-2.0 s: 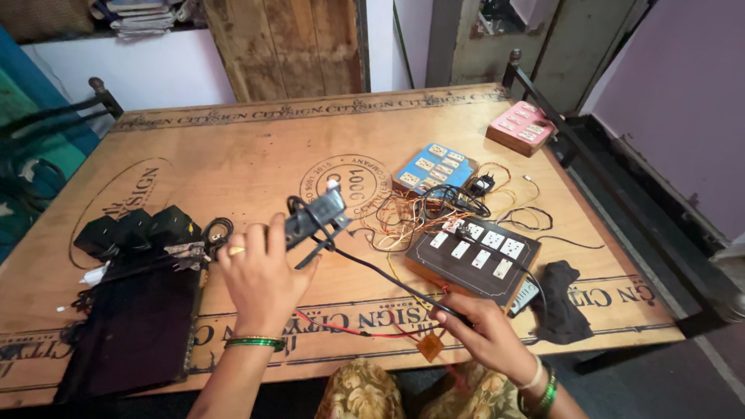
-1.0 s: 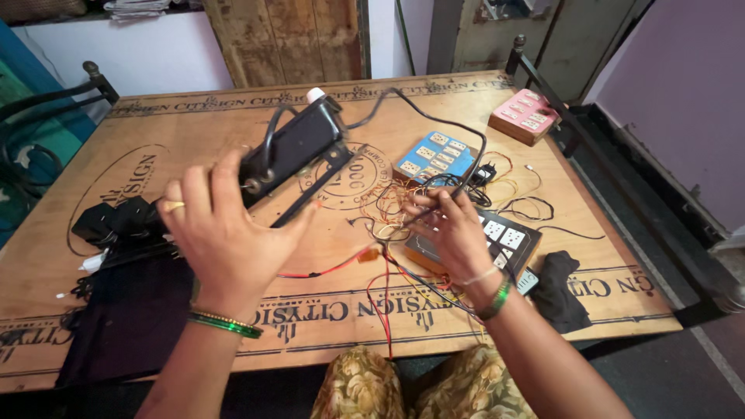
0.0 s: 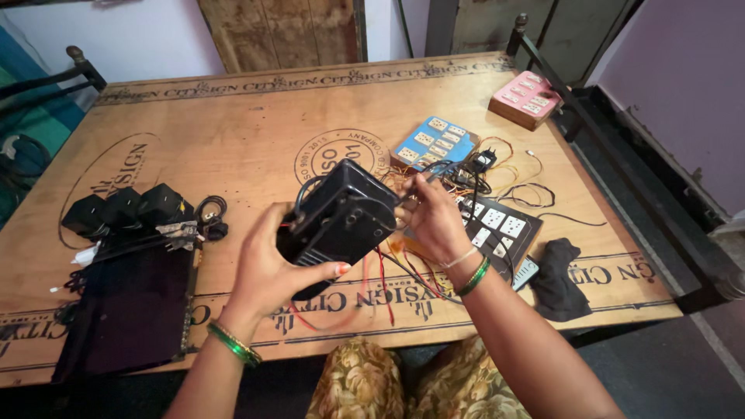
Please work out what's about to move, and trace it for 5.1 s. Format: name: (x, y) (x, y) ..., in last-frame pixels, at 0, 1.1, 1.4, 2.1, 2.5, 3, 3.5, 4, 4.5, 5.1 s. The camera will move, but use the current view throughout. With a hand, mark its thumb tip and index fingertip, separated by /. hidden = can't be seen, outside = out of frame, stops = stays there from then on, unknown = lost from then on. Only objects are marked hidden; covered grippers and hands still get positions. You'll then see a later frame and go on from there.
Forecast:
black foot pedal with attached cords: (338, 221) (329, 248) (319, 245) (306, 212) (314, 189) (293, 205) (259, 209) (285, 224) (290, 232) (315, 199)
left hand: (342, 269)/(305, 218) (305, 276)/(328, 254) (300, 270)/(320, 241) (288, 232)/(299, 207) (291, 234)/(311, 192) (267, 257)/(294, 208) (237, 241)/(254, 197) (258, 273)/(286, 225) (257, 290)/(291, 229) (291, 240)/(309, 197)
right hand: (422, 178)/(416, 184) (405, 293)/(408, 296) (453, 273)/(446, 269) (499, 333)/(493, 336) (436, 323)/(427, 323) (385, 308)/(379, 305) (493, 308)/(488, 311) (468, 207)/(467, 212) (398, 227)/(402, 220) (407, 252)/(402, 257)

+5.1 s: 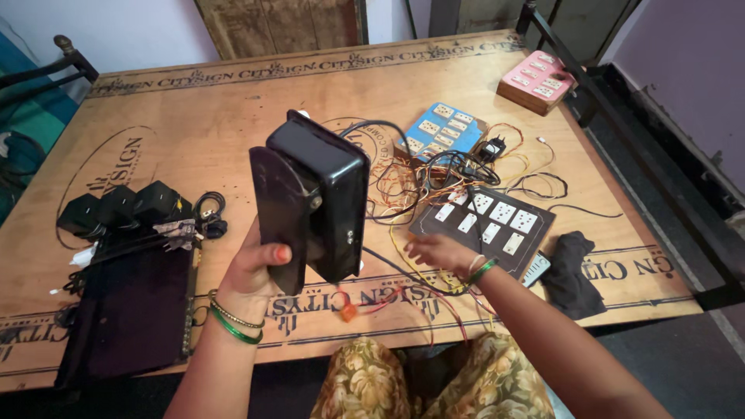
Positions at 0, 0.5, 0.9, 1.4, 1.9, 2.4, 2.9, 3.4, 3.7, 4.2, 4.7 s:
black foot pedal with attached cords: (311, 204) (328, 209) (349, 230) (352, 261) (304, 264) (382, 298) (390, 320) (275, 227) (323, 260) (413, 344) (369, 312)
left hand: (285, 252)/(306, 201) (308, 244)/(317, 192) (330, 248)/(351, 225) (337, 290)/(344, 240) (286, 291)/(298, 244) (359, 346)/(349, 259) (373, 368)/(374, 282) (296, 264)/(236, 220) (327, 284)/(305, 245) (395, 373)/(402, 312) (375, 343)/(337, 292)
right hand: (412, 250)/(407, 254) (377, 283)/(376, 282) (394, 266)/(383, 270) (457, 243)/(446, 262) (496, 300)/(509, 277) (384, 320)/(376, 304) (383, 285)/(378, 262) (427, 338)/(434, 341) (456, 360)/(442, 344) (444, 259)/(441, 239) (418, 321)/(418, 329)

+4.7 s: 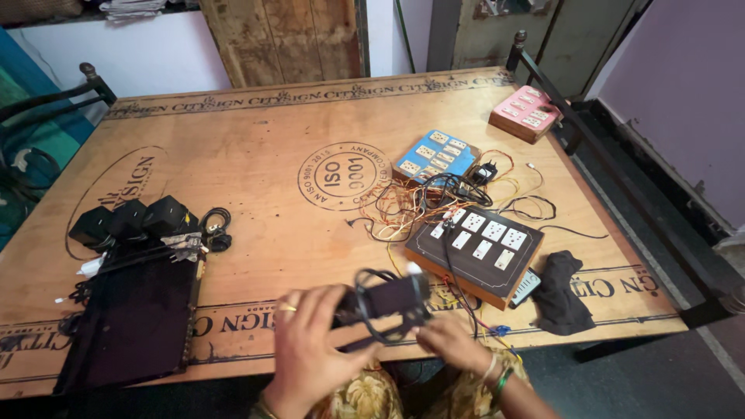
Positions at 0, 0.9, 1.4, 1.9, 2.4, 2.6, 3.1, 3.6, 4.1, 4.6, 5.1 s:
black foot pedal with attached cords: (370, 308) (356, 298) (420, 366) (343, 280) (287, 250) (334, 277) (435, 364) (388, 309) (286, 243) (380, 309) (426, 353)
left hand: (375, 339)/(342, 287) (351, 319)/(344, 269) (404, 392)/(404, 334) (360, 309)/(312, 275) (296, 273)/(268, 249) (330, 309)/(320, 267) (409, 393)/(418, 337) (393, 338)/(352, 294) (304, 268)/(247, 248) (362, 328)/(367, 286) (416, 374)/(397, 323)
right hand: (416, 332)/(416, 341) (508, 284)/(507, 263) (425, 247)/(430, 243) (429, 348)/(425, 350) (491, 332)/(510, 332) (480, 292)/(493, 280) (464, 220)/(477, 212) (450, 293)/(448, 291) (444, 323)/(453, 323) (453, 329)/(464, 317) (425, 290)/(426, 298)

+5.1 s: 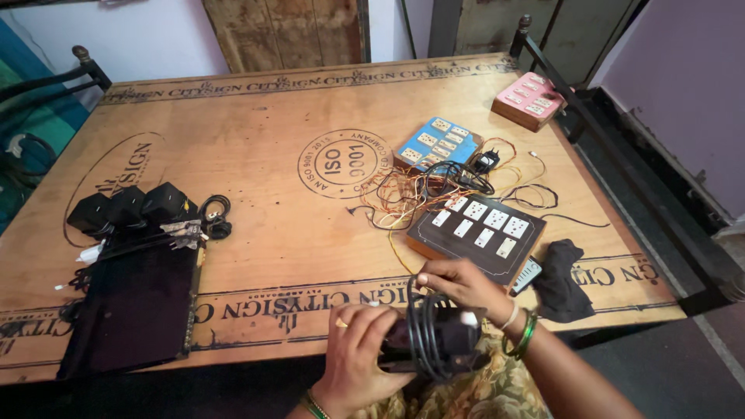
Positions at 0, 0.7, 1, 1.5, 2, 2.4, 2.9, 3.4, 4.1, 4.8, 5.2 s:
black foot pedal with attached cords: (425, 340) (359, 296) (365, 303) (391, 316) (385, 316) (388, 317) (401, 321) (403, 308) (399, 308) (407, 305) (409, 306)
left hand: (415, 360)/(396, 311) (371, 320)/(345, 284) (367, 319)/(358, 290) (393, 330)/(381, 314) (397, 331)/(376, 308) (403, 336)/(373, 311) (410, 338)/(395, 315) (415, 324)/(391, 305) (411, 322)/(385, 306) (424, 329)/(389, 308) (426, 325)/(393, 308)
right hand: (423, 278)/(424, 285) (474, 318)/(438, 303) (467, 352)/(435, 309) (458, 293)/(464, 259) (415, 340)/(406, 294) (422, 339)/(420, 310) (436, 338)/(444, 314) (440, 315)/(449, 296) (454, 320)/(447, 292) (441, 300)/(459, 302) (439, 303)/(455, 296)

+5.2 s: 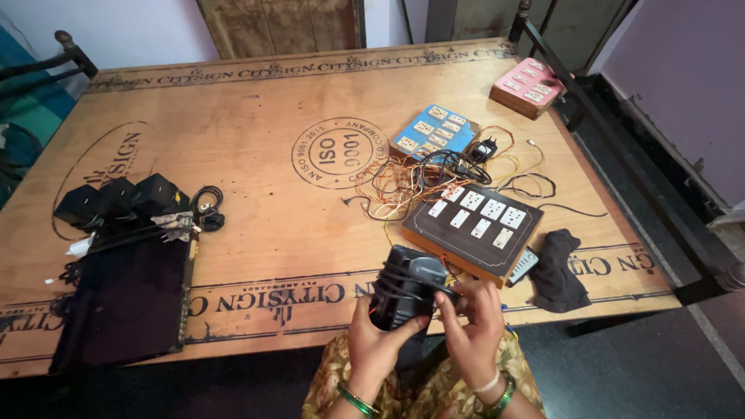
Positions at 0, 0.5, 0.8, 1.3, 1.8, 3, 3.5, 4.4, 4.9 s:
black foot pedal with attached cords: (406, 297) (409, 294) (402, 299) (408, 283) (405, 285) (404, 286) (407, 292) (400, 276) (410, 286)
left hand: (424, 317)/(390, 299) (424, 317)/(391, 300) (417, 313)/(389, 299) (426, 296)/(395, 285) (425, 302)/(387, 291) (422, 296)/(394, 286) (418, 298)/(399, 289) (422, 298)/(380, 276) (422, 292)/(414, 281)
right hand: (438, 294)/(454, 288) (449, 294)/(455, 287) (440, 300)/(447, 288) (449, 277)/(452, 274) (435, 279)/(450, 278) (435, 283)/(439, 274) (438, 281)/(460, 268) (429, 271)/(431, 255) (422, 275)/(433, 229)

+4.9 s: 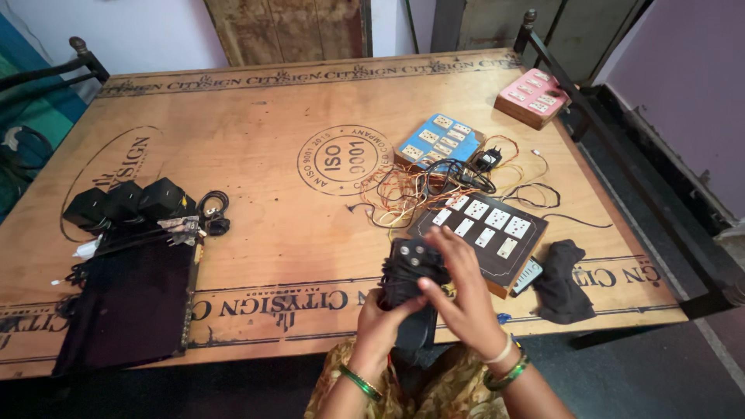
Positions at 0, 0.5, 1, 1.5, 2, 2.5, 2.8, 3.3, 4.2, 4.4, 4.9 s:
black foot pedal with attached cords: (412, 291) (406, 274) (439, 270) (420, 287) (420, 282) (376, 248) (315, 201) (247, 200) (393, 311) (335, 255) (198, 203)
left hand: (424, 297)/(416, 287) (391, 275)/(408, 270) (444, 320)/(431, 294) (392, 261)/(373, 223) (402, 309)/(383, 258) (346, 279)/(346, 250) (277, 238)/(292, 220) (278, 222)/(203, 201) (360, 373)/(339, 273) (309, 315)/(283, 244) (235, 229)/(140, 217)
right hand: (424, 280)/(435, 235) (419, 331)/(450, 282) (454, 305)/(479, 261) (449, 318)/(460, 256) (446, 299)/(445, 239) (452, 246)/(427, 250) (420, 330)/(423, 337) (481, 325)/(474, 313) (430, 243)/(440, 259) (419, 288)/(408, 306) (421, 357)/(424, 360)

